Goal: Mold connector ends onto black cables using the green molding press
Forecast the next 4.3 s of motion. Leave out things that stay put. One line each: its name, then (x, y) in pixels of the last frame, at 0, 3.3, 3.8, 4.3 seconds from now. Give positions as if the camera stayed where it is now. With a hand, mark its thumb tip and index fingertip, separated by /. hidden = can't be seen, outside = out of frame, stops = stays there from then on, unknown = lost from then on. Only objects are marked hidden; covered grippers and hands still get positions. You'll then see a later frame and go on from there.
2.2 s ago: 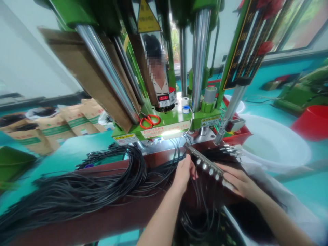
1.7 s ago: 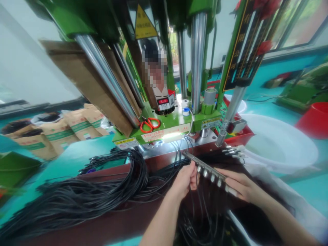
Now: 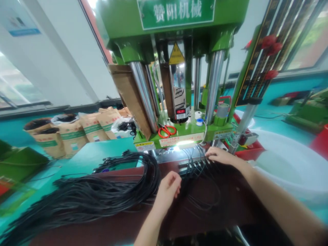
small bunch of black cables: (202, 184) (200, 176) stops
small bunch of black cables: (190, 157) (190, 156) (188, 154) (200, 163)
left hand: (180, 176)/(179, 181) (189, 145)/(188, 143) (190, 143)/(187, 138) (199, 146)/(204, 147)

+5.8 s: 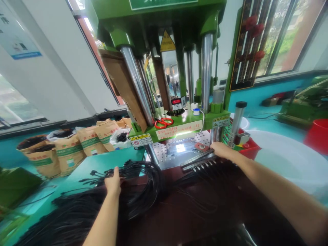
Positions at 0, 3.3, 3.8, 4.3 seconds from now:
slotted metal connector holder bar: (201, 163) (189, 147) (185, 148) (186, 147)
small bunch of black cables: (205, 184) (190, 164) stops
left hand: (118, 167)/(119, 172) (183, 145)/(184, 147) unknown

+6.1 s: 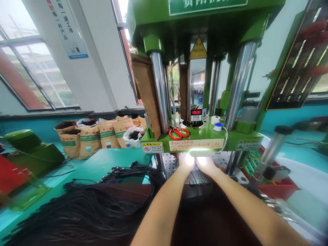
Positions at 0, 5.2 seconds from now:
small bunch of black cables: (197, 186) (226, 201)
right hand: (195, 158)/(195, 158) outside

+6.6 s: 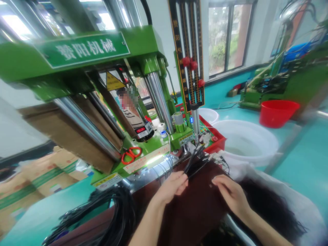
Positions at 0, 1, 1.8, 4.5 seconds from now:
bunch of black cables with metal plugs: (191, 164) (200, 181) (198, 184) (198, 190)
left hand: (187, 174)/(185, 184) (201, 187)/(200, 196) (168, 181)/(173, 184) outside/(136, 224)
right hand: (217, 183)/(212, 182) (197, 174)/(191, 171) (220, 156)/(217, 162) (227, 171)/(225, 170)

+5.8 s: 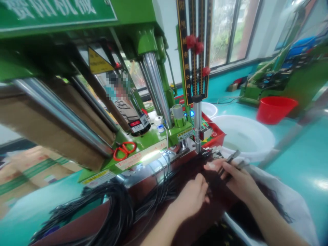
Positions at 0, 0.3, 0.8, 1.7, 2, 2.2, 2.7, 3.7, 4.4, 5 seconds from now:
slotted metal connector holder bar: hidden hidden hidden (182, 157) (189, 168) (199, 168) (200, 170) (197, 168) (193, 172) (193, 169)
bunch of black cables with metal plugs: (218, 178) (211, 211) (207, 214) (197, 208) (198, 212) (203, 213) (205, 215) (202, 220) (202, 223) (200, 224)
left hand: (207, 183)/(210, 186) (218, 214)/(223, 219) (204, 184)/(213, 195) (191, 178)/(193, 185) (193, 179)/(196, 186) (206, 182)/(202, 188) (209, 184)/(204, 190) (198, 181)/(202, 188) (205, 185)/(205, 196) (191, 184)/(195, 191)
right hand: (221, 162)/(213, 161) (201, 205)/(195, 205) (196, 182)/(184, 181) (187, 158)/(182, 159) (200, 175)/(200, 176) (206, 172)/(206, 181) (208, 175)/(202, 178) (208, 177)/(202, 172) (205, 183)/(198, 175) (205, 179)/(201, 174)

